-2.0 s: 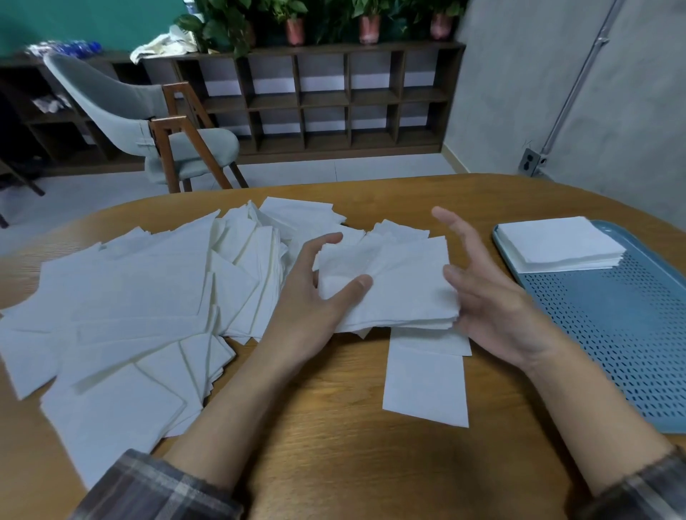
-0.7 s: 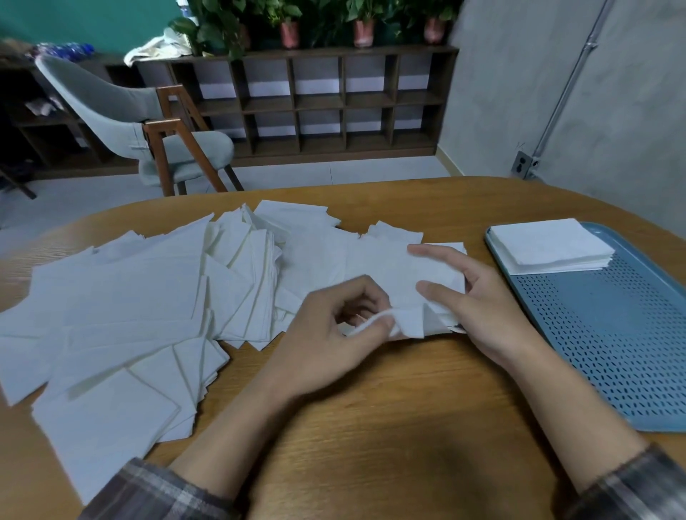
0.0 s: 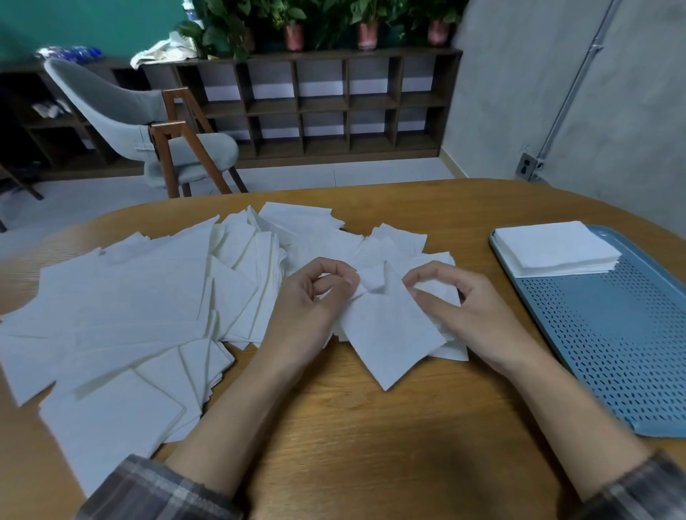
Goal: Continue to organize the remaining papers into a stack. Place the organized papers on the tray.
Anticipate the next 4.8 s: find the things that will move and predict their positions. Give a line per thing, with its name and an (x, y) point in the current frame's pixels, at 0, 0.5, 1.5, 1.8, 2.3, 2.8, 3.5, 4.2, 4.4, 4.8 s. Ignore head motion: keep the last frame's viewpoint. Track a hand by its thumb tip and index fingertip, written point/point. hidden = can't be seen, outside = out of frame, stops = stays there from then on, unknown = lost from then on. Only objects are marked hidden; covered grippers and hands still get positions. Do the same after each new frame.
stack of white paper napkins: (427, 295) (396, 320) (390, 304) (392, 300) (392, 303) (393, 299) (528, 292) (590, 296) (586, 296) (582, 297)
white paper napkin: (388, 325) (383, 301) hidden hidden hidden hidden hidden hidden hidden hidden
left hand: (353, 276)/(357, 282) (340, 251)/(348, 260) (371, 286)/(376, 274) (375, 289)/(372, 274) (369, 278)/(353, 224) (376, 296)/(386, 285) (503, 288)/(503, 261) (564, 301)/(548, 274) (555, 297)/(538, 267) (583, 309)/(558, 262)
right hand: (408, 289)/(402, 291) (411, 290)/(399, 294) (405, 292)/(408, 240) (414, 283)/(413, 238) (415, 284)/(432, 222) (406, 306)/(398, 265) (547, 301)/(544, 253) (615, 300)/(612, 264) (612, 301)/(610, 265) (593, 296)/(586, 255)

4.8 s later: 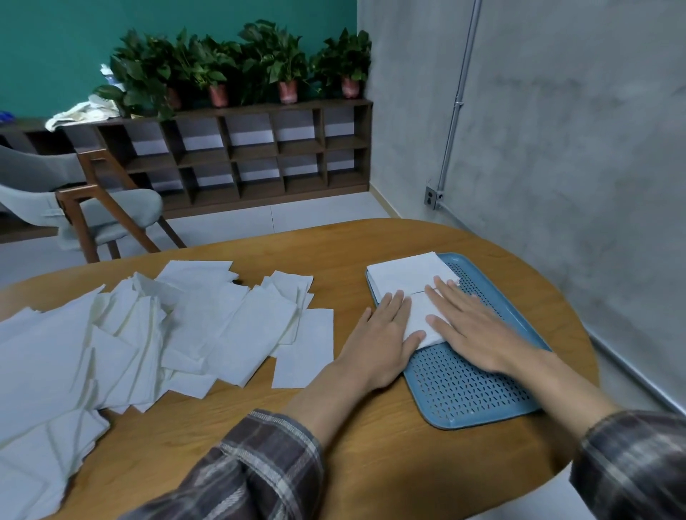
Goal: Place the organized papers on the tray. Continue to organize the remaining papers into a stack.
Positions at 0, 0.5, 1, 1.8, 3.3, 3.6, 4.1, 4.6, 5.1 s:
thin stack of white paper napkins: hidden hidden hidden (217, 342) (239, 351) (269, 315) (238, 321) (231, 351) (231, 359)
white paper napkin: hidden hidden hidden (214, 368) hidden (233, 359) (231, 369) (227, 361) (227, 362)
left hand: (420, 329)/(405, 291) (418, 331)/(405, 293) (274, 358)/(271, 334) (209, 349)/(199, 329) (202, 338)/(201, 323) (244, 375)/(240, 354) (193, 360)/(196, 367) (207, 345)/(203, 341) (206, 337)/(206, 347)
right hand: (430, 316)/(428, 282) (429, 313)/(426, 280) (319, 336)/(311, 300) (236, 329)/(236, 326) (253, 332)/(241, 326) (283, 308)/(269, 293) (248, 308)/(242, 306) (236, 332)/(234, 334) (238, 326)/(234, 322)

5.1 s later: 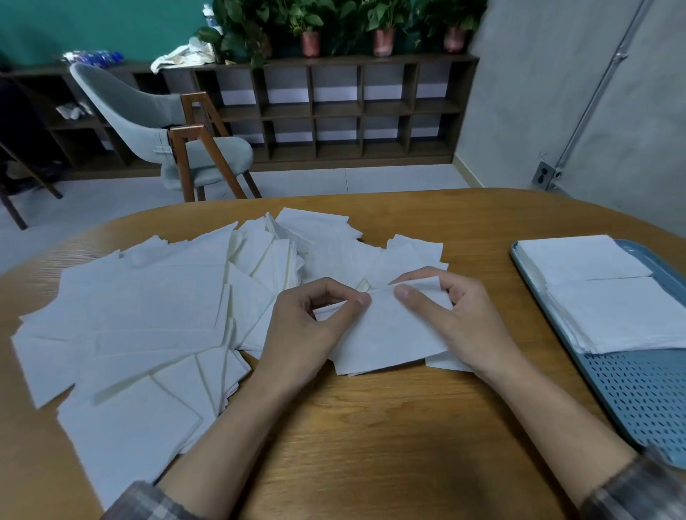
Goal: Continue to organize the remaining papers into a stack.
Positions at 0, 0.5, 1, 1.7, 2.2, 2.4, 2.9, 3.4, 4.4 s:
thin stack of white paper napkins: (391, 325) (435, 282) (446, 265) (447, 261) (434, 264) (427, 270) (434, 271) (402, 326) (394, 314)
white paper napkin: hidden hidden (396, 301) (416, 314) (419, 328) (421, 327) (404, 306) (389, 321) (394, 314)
left hand: (363, 295)/(364, 306) (384, 323)/(381, 299) (417, 335)/(413, 319) (406, 329)/(404, 279) (424, 349)/(433, 319) (419, 338)/(443, 286) (379, 274)/(381, 269) (376, 286)/(373, 257) (374, 285)/(373, 266)
right hand: (400, 289)/(394, 283) (451, 267)/(437, 258) (463, 266)/(449, 243) (467, 260)/(449, 237) (450, 265)/(433, 246) (447, 258)/(426, 250) (474, 252)/(413, 266) (408, 300)/(408, 303) (406, 295)/(409, 243)

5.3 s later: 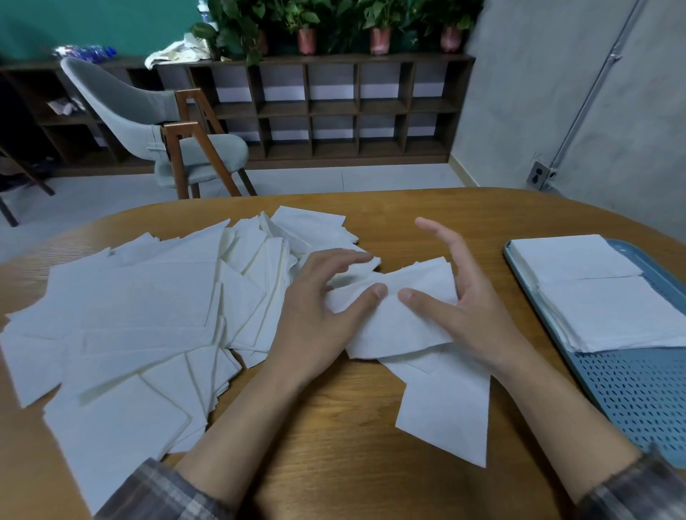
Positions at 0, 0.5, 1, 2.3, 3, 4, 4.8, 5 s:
thin stack of white paper napkins: (394, 309) (409, 291) (420, 282) (424, 261) (413, 282) (397, 304) (391, 300) (410, 291)
white paper napkin: hidden (407, 345) (411, 339) (408, 296) (398, 324) (395, 307) (391, 302) hidden
left hand: (379, 285)/(375, 260) (379, 297)/(371, 268) (414, 352)/(411, 352) (350, 265)/(364, 283) (358, 292)/(376, 298) (368, 283)/(366, 278) (364, 283)/(359, 264) (389, 316)/(377, 279)
right hand: (401, 291)/(417, 222) (423, 285)/(410, 272) (436, 276)/(423, 261) (448, 262)/(428, 252) (435, 258)/(413, 264) (406, 290)/(410, 237) (410, 296)/(399, 275) (428, 279)/(412, 263)

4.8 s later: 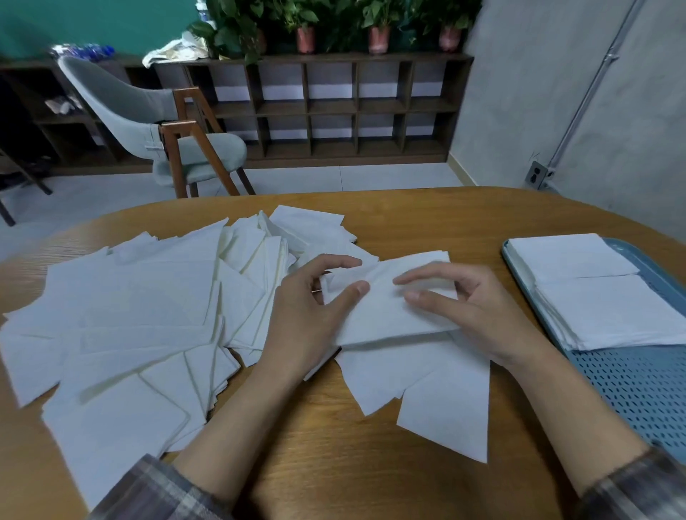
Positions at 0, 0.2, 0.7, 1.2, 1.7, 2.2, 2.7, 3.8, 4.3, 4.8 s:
thin stack of white paper napkins: (390, 298) (409, 289) (427, 275) (435, 261) (399, 294) (387, 316) (392, 313) (415, 288) (416, 271) (398, 302)
white paper napkin: (384, 368) (384, 368) (396, 355) (385, 343) (389, 327) (383, 325) (391, 315) hidden hidden hidden
white paper napkin: (447, 398) (447, 398) (447, 398) (447, 398) (447, 398) (447, 398) (447, 398) (443, 381) (410, 315) (382, 308)
left hand: (362, 282)/(358, 263) (388, 314)/(376, 278) (378, 319)/(379, 321) (365, 311)/(371, 318) (370, 299)/(370, 284) (372, 298)/(372, 288) (366, 277)/(366, 265) (456, 422)/(432, 391) (378, 312)/(382, 289) (371, 278)/(370, 284)
right hand: (409, 294)/(398, 274) (426, 278)/(411, 262) (445, 268)/(431, 249) (450, 249)/(433, 237) (404, 287)/(397, 284) (390, 296)/(389, 252) (407, 283)/(417, 233) (430, 278)/(415, 264) (451, 243)/(411, 264) (410, 285)/(399, 267)

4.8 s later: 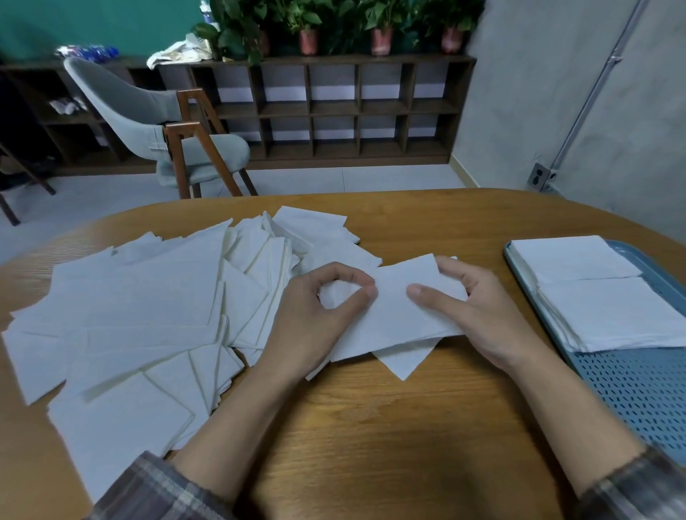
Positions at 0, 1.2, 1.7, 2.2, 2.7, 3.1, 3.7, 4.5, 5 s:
thin stack of white paper napkins: (401, 302) (428, 277) (426, 278) (429, 277) (424, 274) (401, 285) (397, 297) (424, 280) (403, 283)
white paper napkin: hidden (416, 329) (430, 335) (426, 350) (417, 344) (399, 305) (397, 299) hidden hidden
white paper napkin: (405, 356) (407, 353) (413, 364) (394, 379) (394, 379) (394, 379) (394, 379) (394, 379) (395, 332)
left hand: (374, 279)/(374, 285) (403, 335)/(400, 319) (417, 373)/(407, 354) (403, 340)/(399, 332) (390, 335)/(396, 327) (374, 289)/(369, 263) (367, 272)/(365, 254) (393, 342)/(389, 306) (387, 309)/(386, 305)
right hand: (413, 286)/(403, 268) (439, 276)/(430, 250) (443, 272)/(434, 245) (444, 270)/(435, 245) (442, 264)/(430, 246) (452, 256)/(403, 265) (416, 274)/(420, 235) (436, 275)/(426, 254) (432, 270)/(397, 275)

